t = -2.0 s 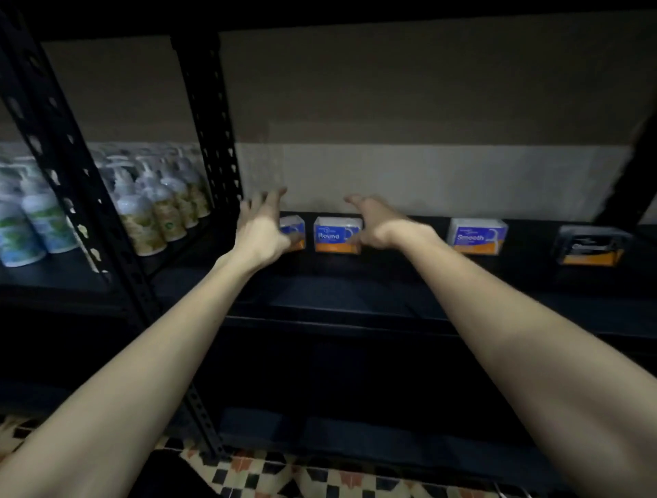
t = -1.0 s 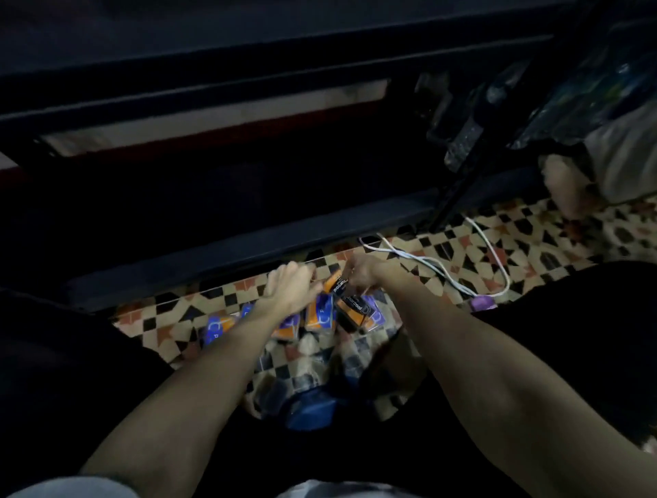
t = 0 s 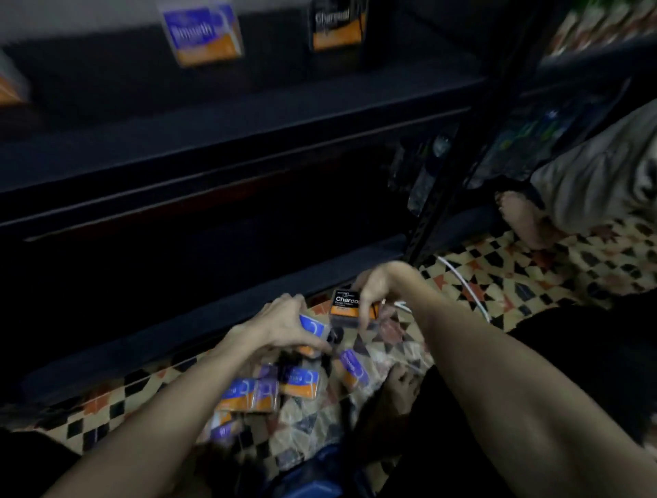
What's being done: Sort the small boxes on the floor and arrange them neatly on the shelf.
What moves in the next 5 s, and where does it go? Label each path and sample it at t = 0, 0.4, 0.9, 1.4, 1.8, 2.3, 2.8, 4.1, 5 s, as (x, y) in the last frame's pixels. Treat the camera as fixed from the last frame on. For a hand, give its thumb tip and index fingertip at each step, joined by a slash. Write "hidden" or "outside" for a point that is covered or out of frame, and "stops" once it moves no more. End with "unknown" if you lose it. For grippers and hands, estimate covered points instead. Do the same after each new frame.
blue Round floss box: (311, 335) (318, 194) (252, 52) (5, 80) outside outside stops
blue Round floss box: (236, 394) (236, 394) (236, 394) (236, 394) (236, 394) (236, 394) hidden (14, 272) outside
purple Smooth floss box: (264, 394) (264, 394) (264, 394) (264, 394) (264, 394) (264, 394) (264, 394) (179, 231) (212, 60)
black Charcoal floss box: (354, 305) (404, 131) (355, 35) stops
left hand: (331, 349)/(304, 319) (341, 179)/(307, 170) (274, 40)/(232, 33) (18, 63)/outside outside (47, 204)/(60, 243) (243, 416)/(237, 370) (37, 298)/(24, 253) (129, 102)/(114, 72)
right hand: (365, 335)/(361, 321) (404, 142)/(391, 138) (360, 51)/(351, 15) (143, 31)/outside outside/(50, 133) (38, 158)/(52, 186) (276, 382)/(274, 376) (179, 260)/(173, 240) (208, 80)/(201, 20)

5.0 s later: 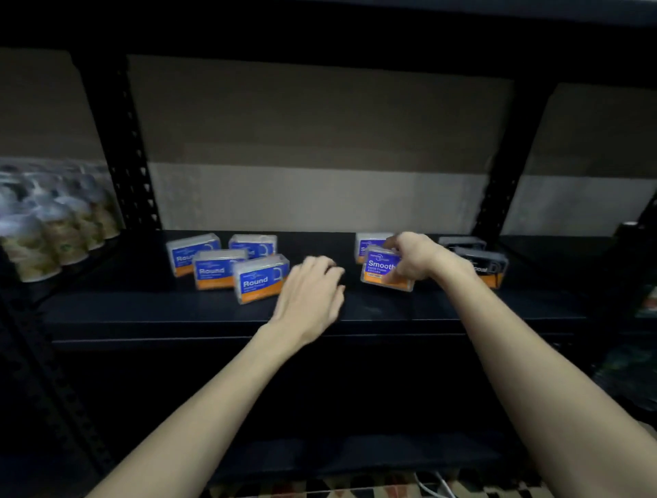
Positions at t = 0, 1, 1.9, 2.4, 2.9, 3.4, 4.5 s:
blue Round floss box: outside outside outside outside (372, 432) (351, 306) (157, 282)
purple Smooth floss box: (387, 269) (335, 255) stops
purple Smooth floss box: outside outside outside outside (427, 429) (399, 262) (397, 261)
left hand: (342, 287)/(338, 269) (383, 326)/(366, 339) outside outside (371, 466)/(363, 415) (362, 325)/(338, 290) (173, 292)/(145, 266)
right hand: (384, 281)/(385, 248) (382, 275)/(384, 282) outside outside (441, 448)/(428, 438) (401, 277)/(406, 263) (300, 295)/(311, 281)

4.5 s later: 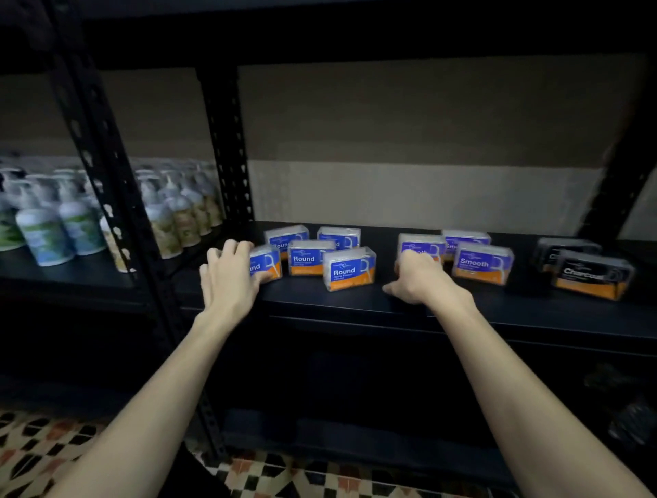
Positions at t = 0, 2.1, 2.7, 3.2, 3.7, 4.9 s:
blue Round floss box: hidden (351, 462) (353, 307) (291, 275) (285, 278) (285, 278)
purple Smooth floss box: hidden (409, 490) (448, 341) (436, 293) (433, 267) hidden
left hand: (271, 275)/(249, 251) (354, 483)/(350, 450) (357, 325)/(353, 285) (290, 287)/(277, 259) (425, 297)/(412, 301) (395, 488)/(383, 481)
right hand: (385, 287)/(396, 275) outside/(409, 486) (463, 363)/(443, 334) (442, 311)/(430, 280) (438, 280)/(449, 249) outside

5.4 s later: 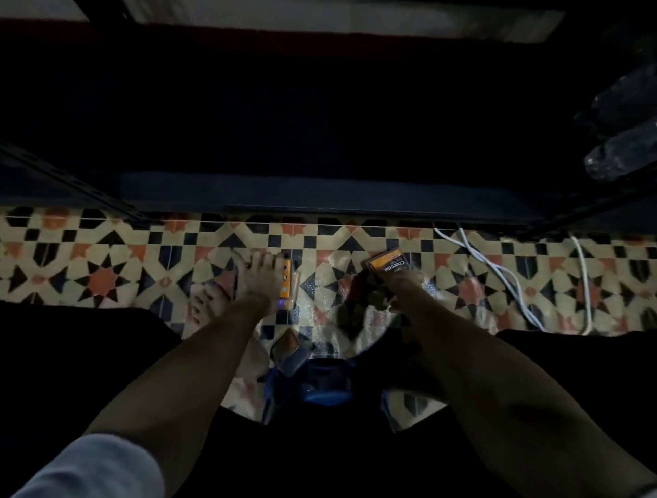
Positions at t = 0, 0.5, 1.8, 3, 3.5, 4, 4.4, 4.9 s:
black Charcoal floss box: (388, 264) (378, 253) outside outside stops
black Charcoal floss box: hidden (312, 246) outside outside stops
black Charcoal floss box: (240, 292) (240, 292) (240, 292) (240, 292) (238, 279) (236, 268) (220, 243) (197, 167)
black Charcoal floss box: (291, 351) (291, 351) (291, 351) (291, 351) (290, 326) (289, 294) (289, 259) (495, 68)
right hand: (370, 271)/(391, 286) (364, 260)/(389, 262) outside (317, 174)/(305, 179) unknown

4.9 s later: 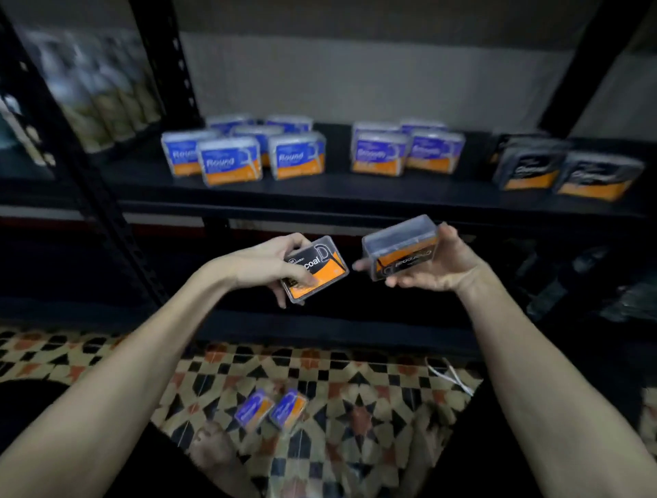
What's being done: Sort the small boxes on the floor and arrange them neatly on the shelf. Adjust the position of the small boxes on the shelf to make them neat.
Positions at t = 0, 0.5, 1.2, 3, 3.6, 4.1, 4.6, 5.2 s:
purple Smooth floss box: (254, 409) hidden hidden hidden (282, 346) (387, 191) (393, 152) (383, 156)
purple Smooth floss box: (288, 409) hidden hidden hidden (328, 333) (459, 201) (432, 174) (462, 168)
black Charcoal floss box: (313, 269) (555, 134) (553, 168) hidden hidden hidden (527, 172) (527, 172)
black Charcoal floss box: (401, 247) (652, 122) (623, 167) hidden hidden hidden (592, 174) (592, 174)
left hand: (315, 285)/(313, 261) (541, 162)/(522, 127) (531, 182)/(532, 146) unknown
right hand: (425, 226)/(360, 245) (651, 103)/(604, 134) (602, 186)/(591, 155) unknown

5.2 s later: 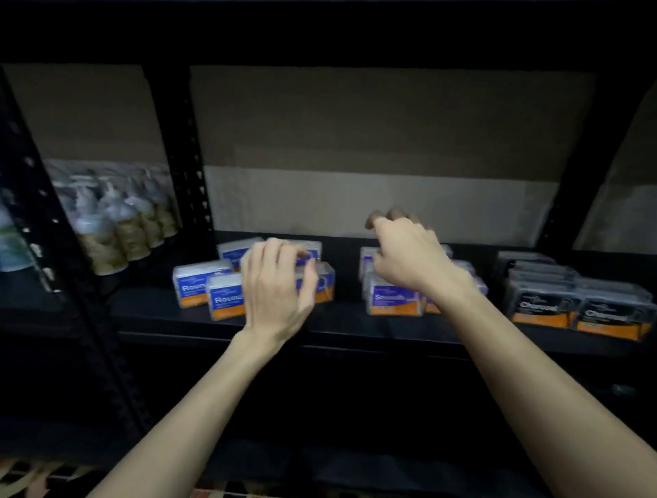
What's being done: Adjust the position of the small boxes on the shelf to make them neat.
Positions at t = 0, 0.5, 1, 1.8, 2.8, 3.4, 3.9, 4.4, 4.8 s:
blue Round floss box: (235, 252) (235, 252) (219, 244) (190, 235) stops
blue Round floss box: (309, 251) (309, 251) (309, 251) (309, 251) (263, 247) (216, 240) stops
blue Round floss box: (197, 283) (197, 283) (197, 283) (197, 283) (197, 283) (211, 268) (215, 258) stops
left hand: (305, 258)/(296, 256) (145, 253)/(152, 255) (176, 274)/(176, 266) stops
right hand: (382, 251)/(372, 226) (259, 237)/(245, 231) (231, 249)/(230, 234) (294, 246)/(296, 235) (270, 250)/(269, 236) (209, 269)/(199, 259) (208, 255)/(209, 242) (262, 259)/(257, 243) (257, 258)/(256, 246)

